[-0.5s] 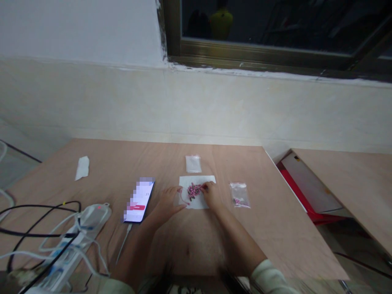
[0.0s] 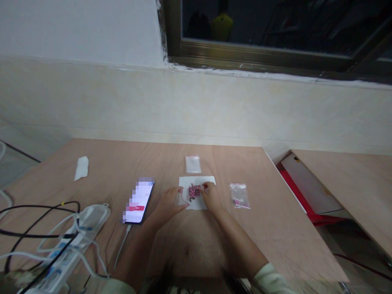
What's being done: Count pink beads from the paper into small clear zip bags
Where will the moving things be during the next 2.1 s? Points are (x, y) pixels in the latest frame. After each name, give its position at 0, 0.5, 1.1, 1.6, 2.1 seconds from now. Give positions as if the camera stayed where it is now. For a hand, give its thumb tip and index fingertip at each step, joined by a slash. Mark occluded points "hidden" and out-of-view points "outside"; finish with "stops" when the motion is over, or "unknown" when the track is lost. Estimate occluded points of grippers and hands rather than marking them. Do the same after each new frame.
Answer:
small clear round plastic container: (183, 196) (183, 195) (179, 196) (155, 192) (160, 194)
left hand: (186, 205)/(183, 190) (186, 204)/(183, 190) (180, 204)/(179, 190) (157, 198)/(153, 185) (161, 200)/(158, 187)
right hand: (200, 188)/(200, 187) (193, 189)/(192, 188) (202, 186)/(201, 184) (150, 235)/(146, 228) (169, 225)/(162, 225)

